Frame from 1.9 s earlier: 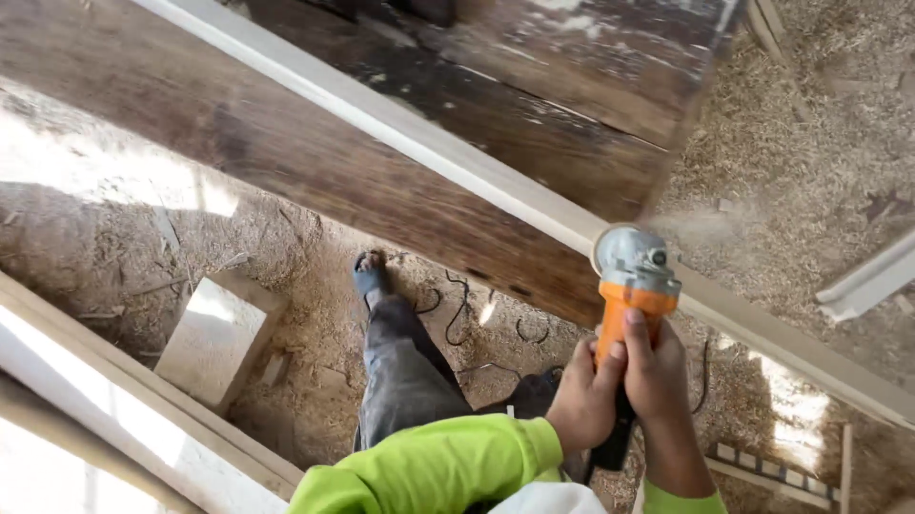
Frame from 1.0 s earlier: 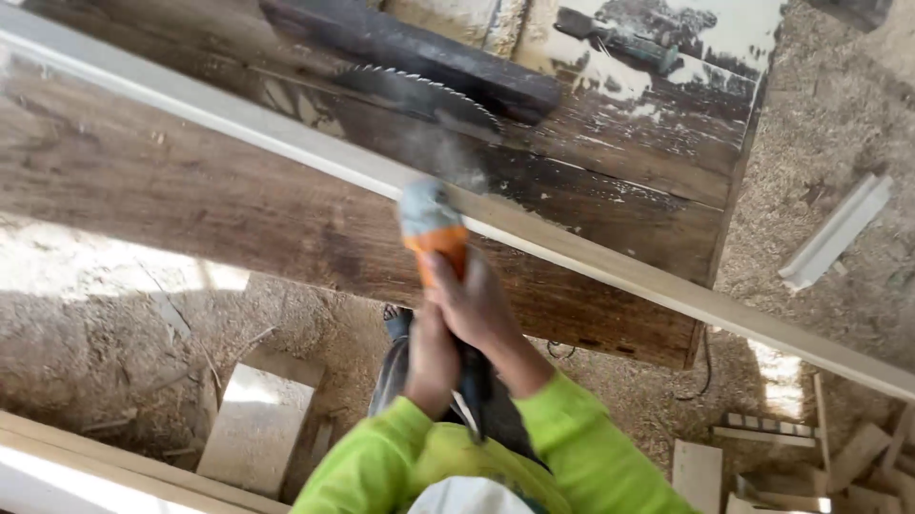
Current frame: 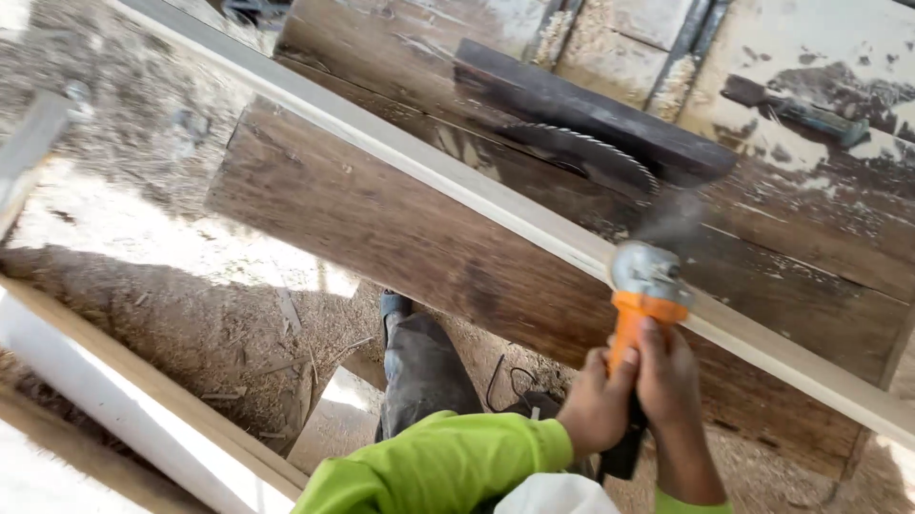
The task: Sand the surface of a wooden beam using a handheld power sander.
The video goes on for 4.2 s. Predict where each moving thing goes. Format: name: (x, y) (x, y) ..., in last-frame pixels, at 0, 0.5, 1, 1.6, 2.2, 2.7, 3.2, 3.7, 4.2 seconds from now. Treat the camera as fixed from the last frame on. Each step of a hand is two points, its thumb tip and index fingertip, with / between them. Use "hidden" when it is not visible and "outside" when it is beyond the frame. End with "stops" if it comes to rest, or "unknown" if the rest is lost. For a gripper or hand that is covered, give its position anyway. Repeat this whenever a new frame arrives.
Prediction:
orange handheld power sander: (639, 331) (399, 218) (561, 297) (711, 369) (366, 215) (237, 172) (212, 144) (328, 200) (490, 285)
left hand: (632, 357)/(620, 364) (389, 251)/(409, 257) (541, 321)/(554, 333) (701, 382)/(667, 381) (347, 234)/(368, 244) (217, 190)/(250, 201) (204, 167)/(235, 178) (310, 223)/(341, 229) (470, 306)/(485, 319)
right hand: (653, 321)/(630, 327) (374, 192)/(385, 211) (556, 285)/(553, 291) (733, 363)/(703, 359) (363, 205)/(366, 219) (227, 161)/(243, 174) (187, 128)/(211, 140) (313, 185)/(331, 198) (486, 277)/(488, 281)

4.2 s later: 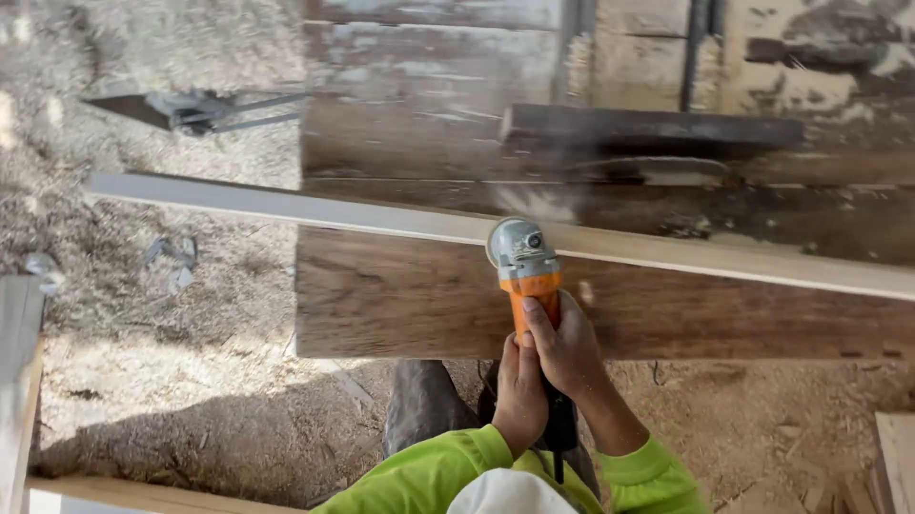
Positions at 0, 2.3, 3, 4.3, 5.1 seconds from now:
orange handheld power sander: (533, 304) (774, 509) (671, 383) (295, 349) (685, 271)
long pale wooden beam: (579, 241) (643, 305) (559, 288) (518, 254) (518, 254)
left hand: (525, 336)/(544, 339) (394, 363)/(433, 305) (325, 346)/(354, 312) (295, 381)/(318, 359) (678, 279)/(648, 282)
right hand: (528, 301)/(528, 300) (766, 490)/(768, 489) (694, 358)/(657, 355) (269, 348)/(297, 344) (698, 246)/(665, 255)

